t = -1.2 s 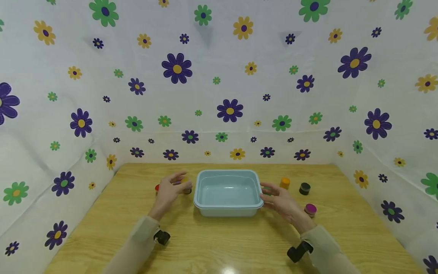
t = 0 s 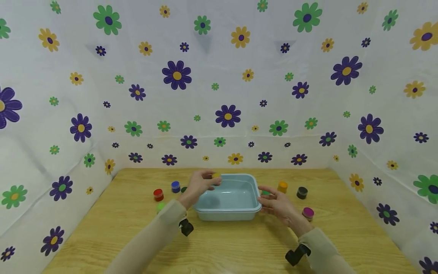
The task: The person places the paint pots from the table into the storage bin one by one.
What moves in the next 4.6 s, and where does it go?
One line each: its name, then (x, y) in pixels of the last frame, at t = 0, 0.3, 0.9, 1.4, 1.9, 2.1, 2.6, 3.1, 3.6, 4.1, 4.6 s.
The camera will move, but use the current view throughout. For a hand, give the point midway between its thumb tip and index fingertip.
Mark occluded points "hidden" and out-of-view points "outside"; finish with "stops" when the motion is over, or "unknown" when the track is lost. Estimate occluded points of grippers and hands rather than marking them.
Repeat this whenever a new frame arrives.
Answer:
yellow paint pot: (216, 177) (227, 179) (241, 186) (242, 190) stops
left hand: (221, 174) (231, 177) (244, 183) (245, 188) (245, 190) (245, 191) (245, 190) (246, 189) (245, 188) (238, 186) (231, 181)

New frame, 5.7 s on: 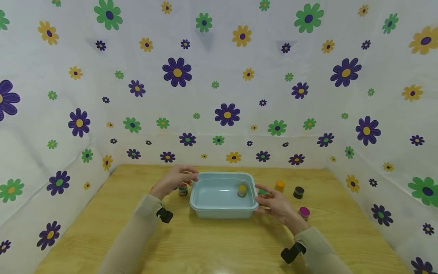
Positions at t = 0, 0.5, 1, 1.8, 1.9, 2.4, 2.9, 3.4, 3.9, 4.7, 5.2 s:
dark green paint pot: (183, 190) (183, 190) (183, 190) (183, 192) (183, 191) (184, 186) (186, 176) (197, 173) (210, 178) (226, 191) (234, 194)
left hand: (200, 172) (190, 176) (187, 182) (188, 190) (188, 189) (189, 184) (192, 174) (203, 171) (214, 176) (230, 190) (238, 192)

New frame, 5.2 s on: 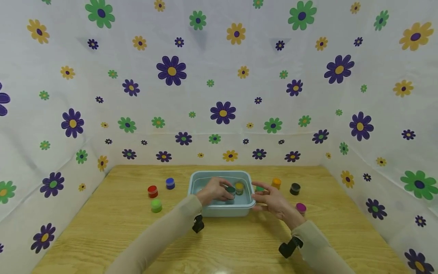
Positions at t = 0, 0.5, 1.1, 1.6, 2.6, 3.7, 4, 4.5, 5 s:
dark green paint pot: (231, 192) (231, 194) (232, 196) (234, 196) (239, 195) stops
left hand: (235, 190) (235, 193) (235, 196) (236, 194) (237, 193) (225, 176) (218, 172) (201, 174) (188, 179)

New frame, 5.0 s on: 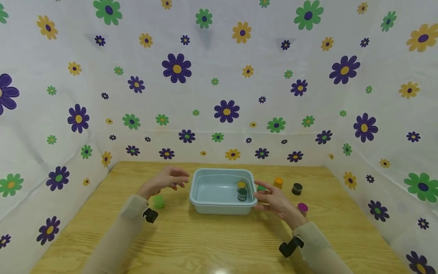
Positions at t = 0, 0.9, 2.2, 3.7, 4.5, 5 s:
lime green paint pot: (159, 202) (159, 202) (160, 201) (183, 176) (197, 171) (209, 173)
left hand: (191, 177) (166, 190) (165, 199) (188, 174) (202, 168) (213, 171)

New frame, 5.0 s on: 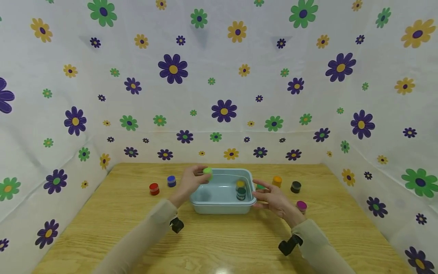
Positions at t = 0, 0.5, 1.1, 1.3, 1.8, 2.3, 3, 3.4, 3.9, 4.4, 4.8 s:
lime green paint pot: (207, 173) (218, 179) (229, 178) (230, 181) (230, 185) stops
left hand: (212, 171) (222, 177) (232, 177) (234, 180) (234, 183) (232, 185) (232, 184) (231, 184) (231, 182) (224, 179) (216, 175)

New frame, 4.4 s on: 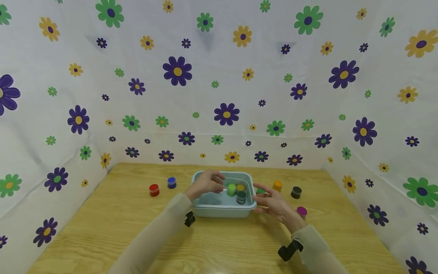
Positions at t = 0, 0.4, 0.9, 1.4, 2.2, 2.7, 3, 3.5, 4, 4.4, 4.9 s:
blue paint pot: (172, 183) (172, 183) (172, 183) (172, 183) (172, 183) (176, 183) (178, 185) (177, 181) (182, 173) (190, 170) (203, 174)
left hand: (225, 182) (217, 177) (201, 173) (188, 172) (177, 175) (181, 179) (183, 183) (183, 179) (188, 170) (194, 166) (208, 171)

